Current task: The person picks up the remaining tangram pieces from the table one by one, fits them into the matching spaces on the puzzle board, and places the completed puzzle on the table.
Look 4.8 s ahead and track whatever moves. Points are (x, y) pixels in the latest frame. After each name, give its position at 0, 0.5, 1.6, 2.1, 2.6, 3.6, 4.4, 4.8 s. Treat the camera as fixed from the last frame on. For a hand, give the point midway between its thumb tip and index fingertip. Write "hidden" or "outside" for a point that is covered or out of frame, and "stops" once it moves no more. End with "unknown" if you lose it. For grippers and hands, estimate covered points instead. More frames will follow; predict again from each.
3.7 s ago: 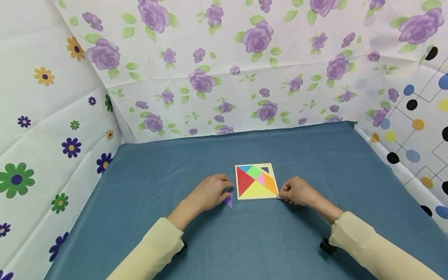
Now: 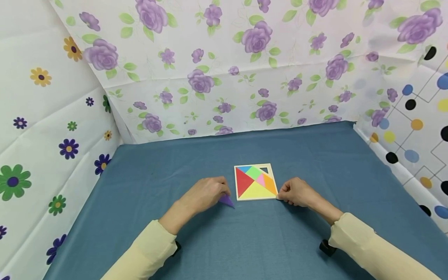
purple triangular tangram piece: (226, 201) (228, 187) (241, 174) (247, 167) (255, 165) (264, 165) (267, 168) (268, 169)
left hand: (225, 194) (227, 182) (238, 171) (245, 164) (251, 160) (262, 160) (266, 163) (266, 164)

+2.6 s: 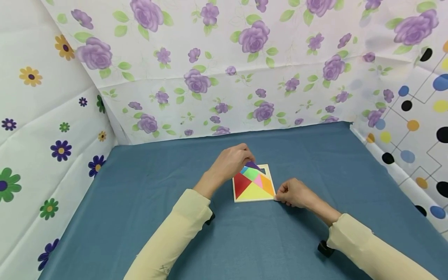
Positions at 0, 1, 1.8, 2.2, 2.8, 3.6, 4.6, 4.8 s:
purple triangular tangram piece: (252, 166) (262, 166) (264, 168) (265, 170) stops
left hand: (249, 161) (259, 161) (263, 164) (263, 165) stops

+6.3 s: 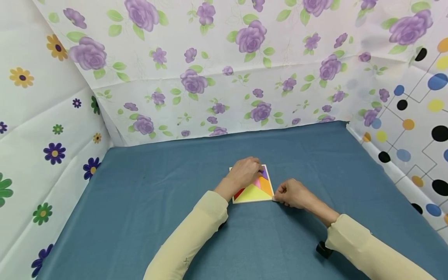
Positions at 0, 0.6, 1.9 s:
left hand: (259, 172) (254, 172) (232, 178)

